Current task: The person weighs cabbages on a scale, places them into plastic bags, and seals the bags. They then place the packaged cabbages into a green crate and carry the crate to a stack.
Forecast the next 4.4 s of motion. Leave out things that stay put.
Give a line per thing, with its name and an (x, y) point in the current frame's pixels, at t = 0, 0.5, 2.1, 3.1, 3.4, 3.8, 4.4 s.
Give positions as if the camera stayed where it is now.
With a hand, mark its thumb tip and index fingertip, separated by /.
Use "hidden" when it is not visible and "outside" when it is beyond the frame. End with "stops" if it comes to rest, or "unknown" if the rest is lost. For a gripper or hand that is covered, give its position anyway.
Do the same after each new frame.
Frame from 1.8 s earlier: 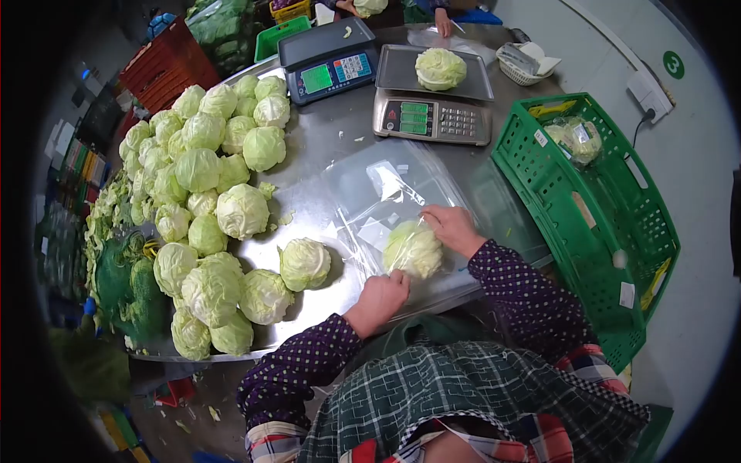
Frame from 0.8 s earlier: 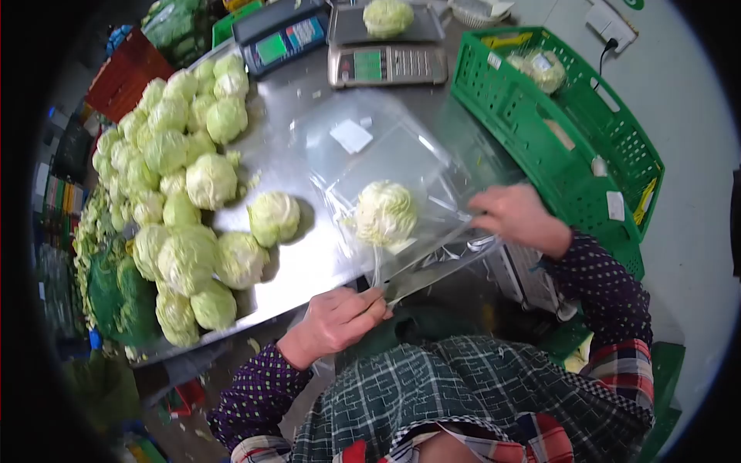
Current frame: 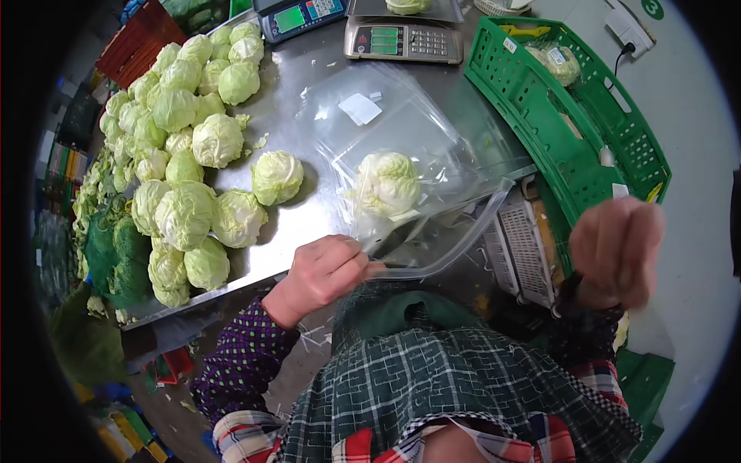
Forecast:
pale green cabbage: (388, 184) (388, 184) (367, 188) (576, 63) hidden hidden hidden
clear plastic bag with label: (415, 218) (406, 203) (375, 197) (577, 70) (544, 76) hidden hidden
pale green cabbage: (408, 5) (408, 5) (408, 5) (408, 5) (408, 5) outside (451, 75)
left hand: (369, 267)/(364, 257) (368, 266)/(358, 263) (328, 212)/(337, 221) (478, 141)/(469, 105) (406, 165)/(394, 137) (400, 177)/(389, 160) (381, 177)/(381, 164)
right hand: (531, 337)/(523, 313) (387, 278)/(397, 267) (408, 158)/(414, 153) (598, 68)/(581, 62) (562, 70)/(569, 72) outside (480, 42)/(450, 38)

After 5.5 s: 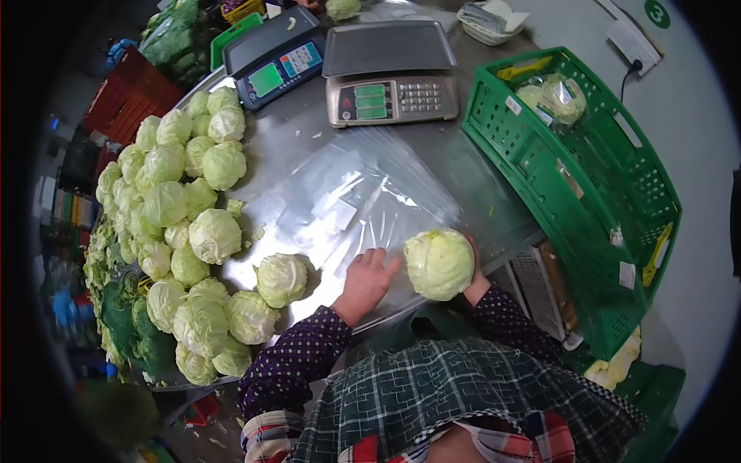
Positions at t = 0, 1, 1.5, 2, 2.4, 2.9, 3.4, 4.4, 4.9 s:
pale green cabbage: (439, 264) (408, 226) (401, 245) (386, 272) (403, 283) (544, 337) (533, 356) (410, 304) (390, 311)
clear plastic bag with label: (376, 231) (391, 222) (407, 242) (389, 262) (417, 307) (538, 297) (543, 356) (430, 298) (417, 361)
clear plastic bag with label: hidden hidden hidden hidden (401, 348) (311, 230) (328, 177) (359, 409) (359, 409)
left hand: (387, 272)/(388, 263) (423, 270)/(438, 237) (371, 284)/(357, 290) (306, 289)/(298, 293) (354, 369)/(375, 360) (209, 191)/(207, 189) (313, 213)/(315, 211) (376, 378)/(387, 382) (379, 413)/(381, 411)
right hand: (465, 232)/(436, 234) (443, 216)/(456, 205) (443, 189)/(445, 187) (463, 217)/(468, 212) (487, 294)/(489, 296) (618, 288)/(612, 292) (610, 320)/(608, 322) (510, 258)/(511, 259) (494, 346)/(495, 328)

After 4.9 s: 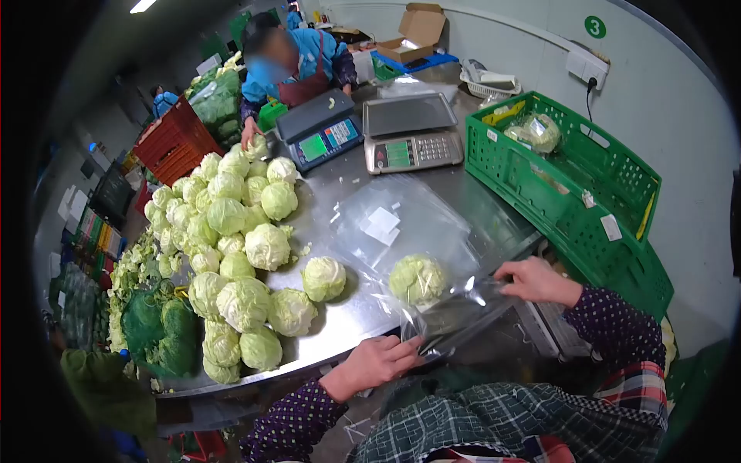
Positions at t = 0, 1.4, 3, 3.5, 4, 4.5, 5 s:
pale green cabbage: (418, 281) (418, 281) (487, 133) (540, 148) (542, 150) (544, 153) (546, 155)
clear plastic bag with label: (440, 303) (436, 301) (495, 120) (539, 146) (542, 149) (545, 152) (548, 155)
large pale green cabbage: (243, 303) (243, 303) (243, 303) (243, 303) (248, 303) (351, 271) (422, 302)
left hand: (407, 362)/(409, 353) (402, 354)/(374, 311) (462, 159)/(465, 163) (437, 272)/(427, 245) (229, 299)/(220, 305) (323, 301)/(298, 281) (411, 248)/(414, 257)
right hand: (505, 289)/(503, 277) (574, 341)/(572, 328) (502, 154)/(498, 141) (556, 147)/(549, 156) (298, 263)/(302, 279) (354, 223)/(332, 246) (420, 247)/(400, 274)

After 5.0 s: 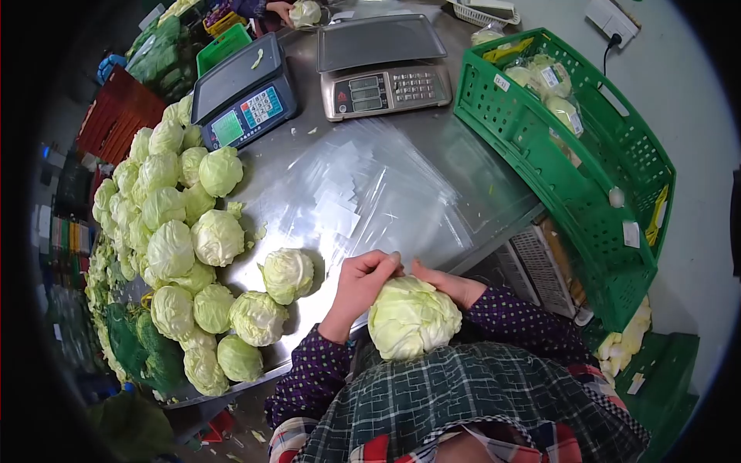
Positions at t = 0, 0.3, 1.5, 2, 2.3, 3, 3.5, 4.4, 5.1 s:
large pale green cabbage: (412, 317) (415, 323) (463, 277) (455, 254) (444, 260) (420, 233) (409, 227) (362, 262) (400, 297)
clear plastic bag with label: (399, 220) (399, 220) (410, 217) (408, 214) (400, 229) (401, 228) (400, 221) (377, 293) (442, 369)
torn cabbage leaf: hidden (378, 248) (234, 202) stops
left hand: (396, 259)/(401, 268) (349, 217)/(340, 231) (406, 234)/(407, 231) (388, 253)/(392, 239) (403, 261)/(413, 229) (460, 263)/(483, 218) (410, 290)/(408, 278) (347, 341)/(345, 337) (404, 392)/(405, 393)
right hand: (409, 258)/(383, 287) (410, 267)/(382, 297) (494, 231)/(451, 246) (479, 211)/(445, 222) (458, 216)/(428, 227) (430, 237)/(437, 218) (441, 196)/(444, 195) (484, 246)/(487, 242) (421, 399)/(423, 387)

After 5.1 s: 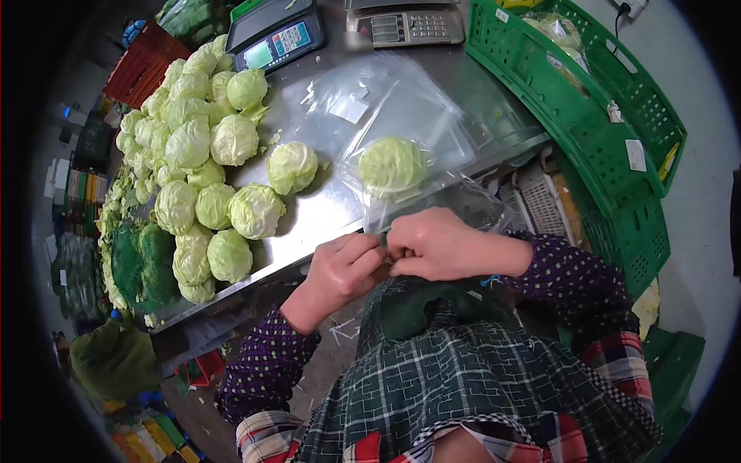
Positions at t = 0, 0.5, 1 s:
left hand: (380, 267)/(379, 256) (385, 270)/(387, 258) (368, 278)/(352, 260)
right hand: (397, 271)/(402, 258) (401, 269)/(407, 258) (562, 283)/(561, 280)

